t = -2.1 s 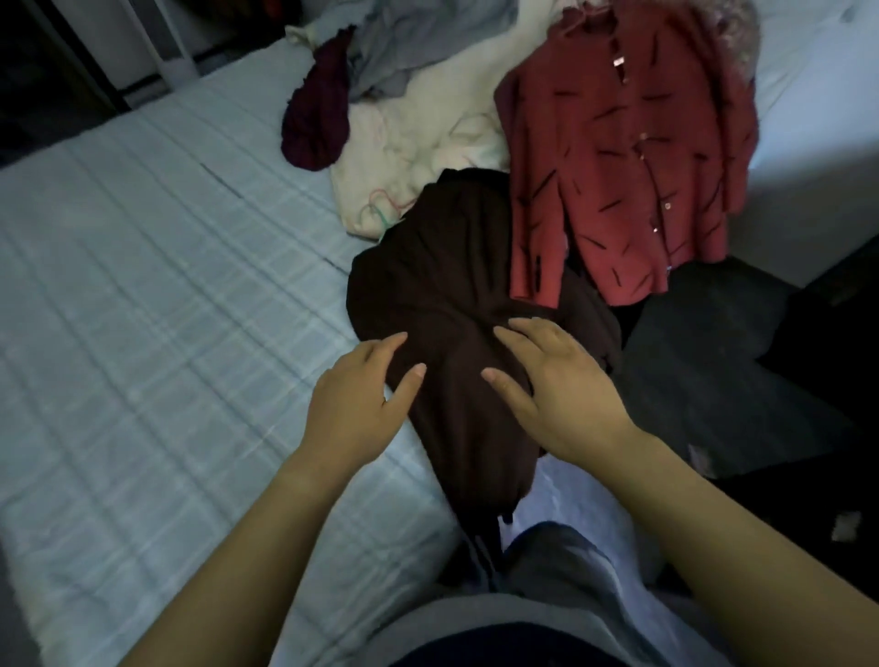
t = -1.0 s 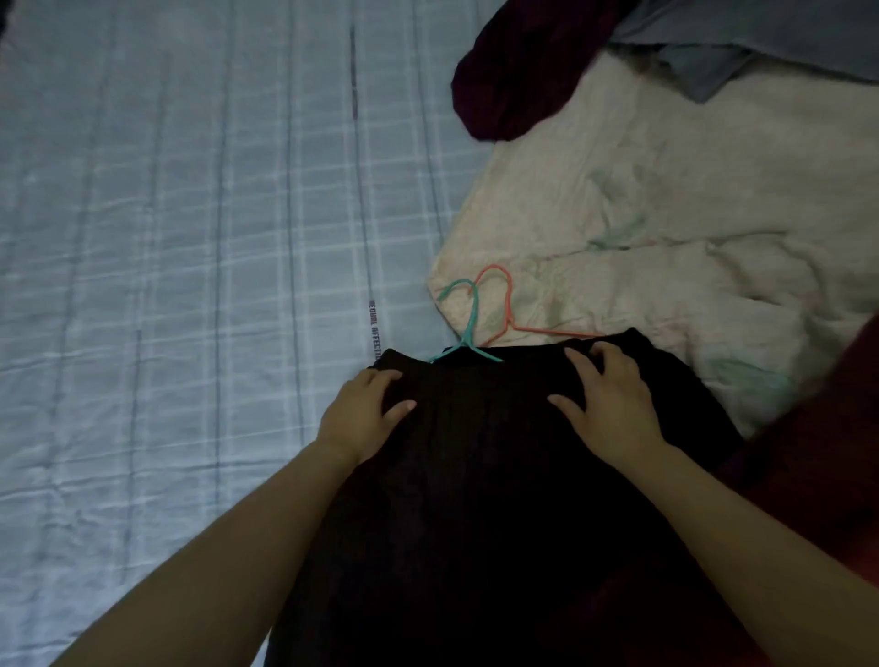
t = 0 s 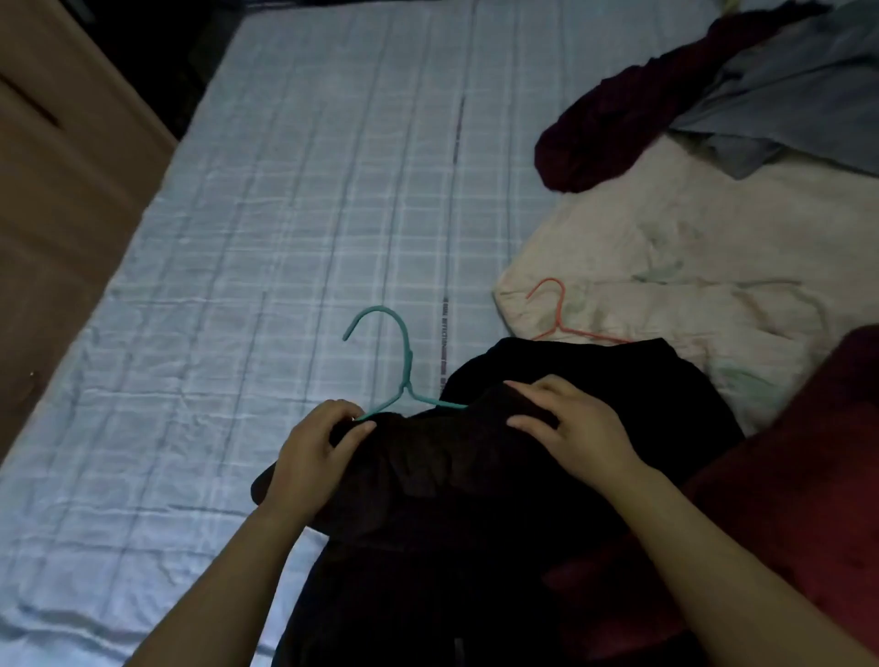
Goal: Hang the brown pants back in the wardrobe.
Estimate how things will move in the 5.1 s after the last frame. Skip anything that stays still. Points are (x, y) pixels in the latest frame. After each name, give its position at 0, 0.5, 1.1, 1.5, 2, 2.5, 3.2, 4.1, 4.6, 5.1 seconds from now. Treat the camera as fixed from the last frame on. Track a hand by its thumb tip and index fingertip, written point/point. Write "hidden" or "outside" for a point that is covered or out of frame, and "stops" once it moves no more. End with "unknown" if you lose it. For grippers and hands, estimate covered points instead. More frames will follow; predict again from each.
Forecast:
brown pants on teal hanger: (433, 516) outside outside hidden hidden hidden hidden hidden hidden hidden
left hand: (371, 425)/(367, 428) outside unknown
right hand: (511, 420)/(505, 381) outside/(201, 600) unknown

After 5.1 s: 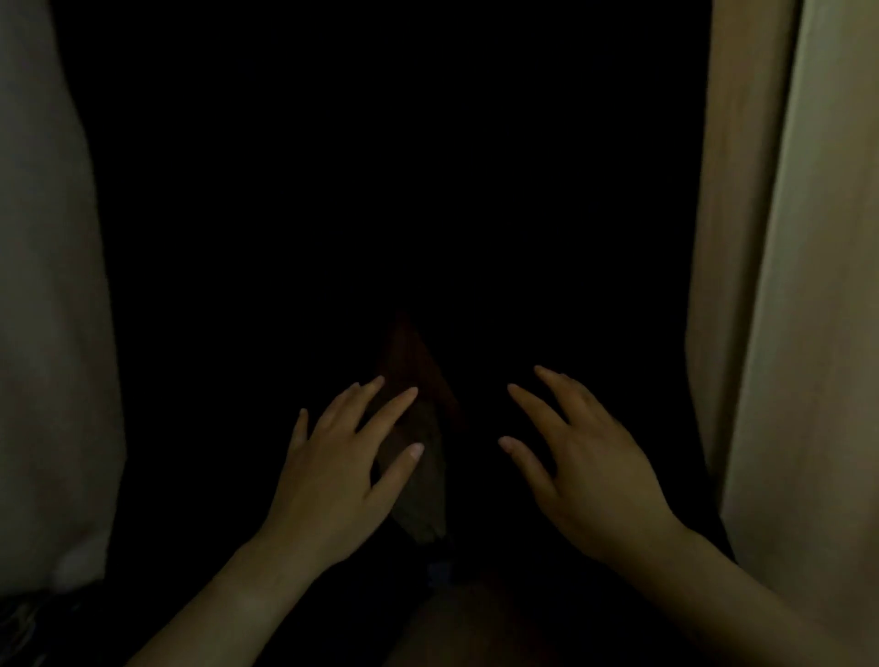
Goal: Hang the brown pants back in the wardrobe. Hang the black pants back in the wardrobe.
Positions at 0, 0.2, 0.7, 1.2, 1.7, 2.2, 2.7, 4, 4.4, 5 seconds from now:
left hand: (413, 444)/(411, 378) (502, 660)/(498, 567) outside unknown
right hand: (507, 433)/(518, 386) (594, 649)/(596, 572) unknown

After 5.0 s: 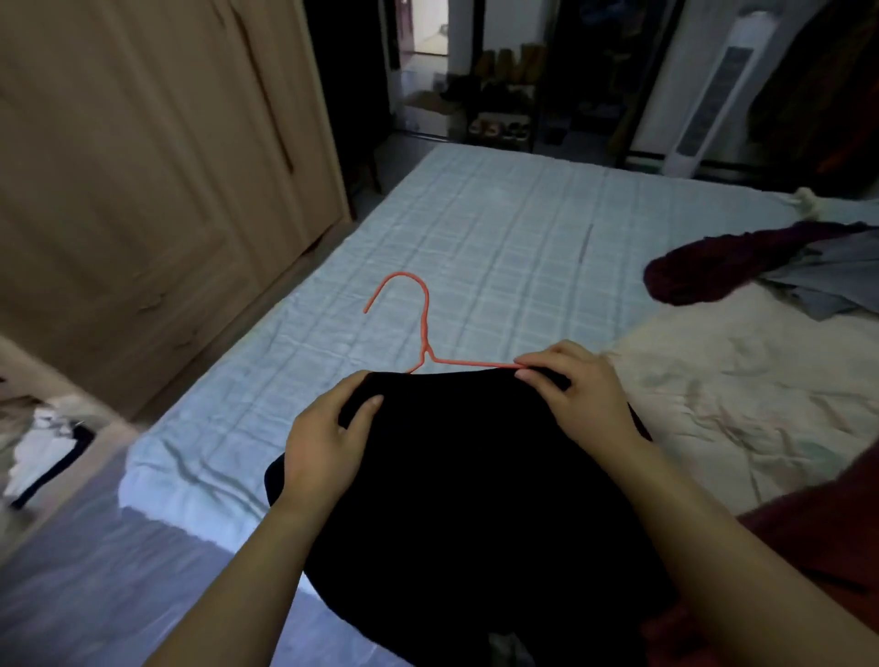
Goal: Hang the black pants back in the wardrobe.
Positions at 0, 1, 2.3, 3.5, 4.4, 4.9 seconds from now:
black pants on orange hanger: (467, 502) outside outside hidden outside outside
left hand: (378, 398)/(387, 379) outside unknown
right hand: (522, 373)/(515, 362) outside unknown

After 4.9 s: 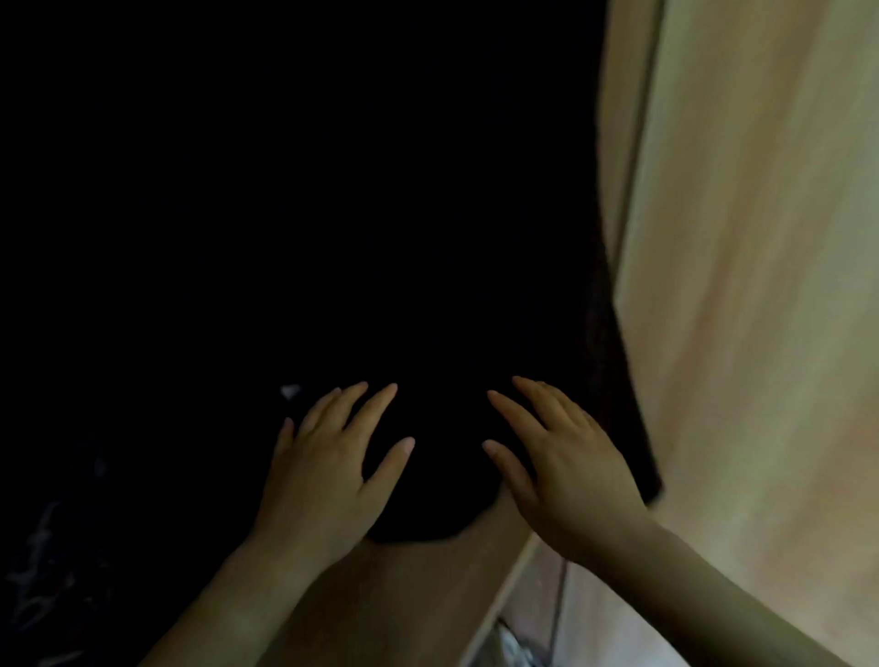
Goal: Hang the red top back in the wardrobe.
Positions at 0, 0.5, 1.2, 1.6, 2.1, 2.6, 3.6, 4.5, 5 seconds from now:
left hand: (406, 435)/(393, 384) outside unknown
right hand: (490, 436)/(494, 390) outside unknown

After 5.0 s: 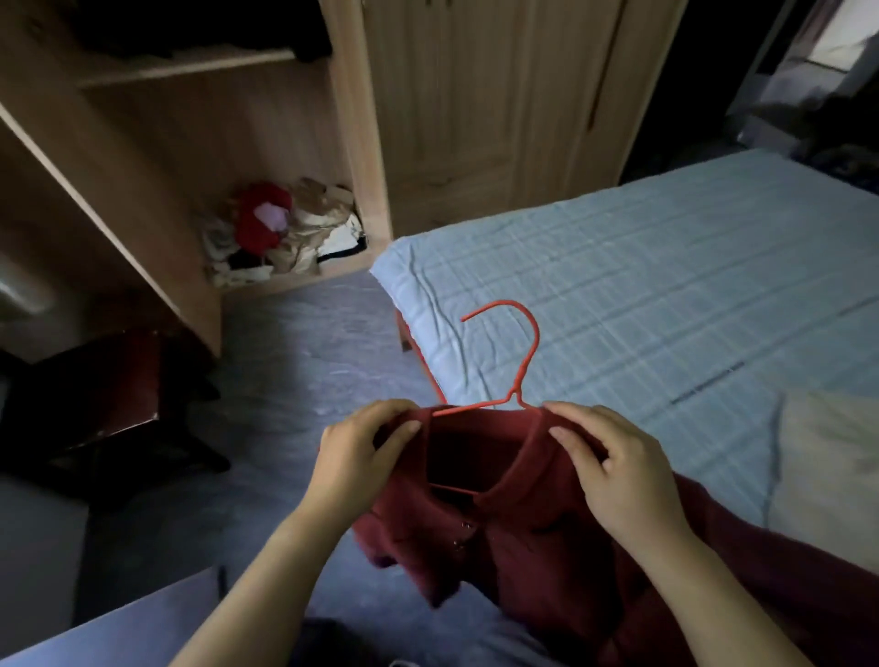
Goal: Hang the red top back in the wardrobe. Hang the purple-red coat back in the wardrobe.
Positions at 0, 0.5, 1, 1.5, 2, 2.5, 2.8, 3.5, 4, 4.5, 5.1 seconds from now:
red top with black dashes on hanger: (515, 543) (385, 328) (295, 216) (209, 51) outside outside outside outside outside outside hidden
left hand: (416, 423)/(420, 409) (291, 187)/(293, 189) (184, 68)/(185, 69) outside outside outside outside outside outside (197, 7)/(210, 12) (304, 131)/(331, 147)
right hand: (554, 431)/(544, 409) (384, 193)/(382, 193) (265, 66)/(263, 62) outside outside outside outside outside outside (219, 15)/(237, 21) (292, 148)/(313, 172)

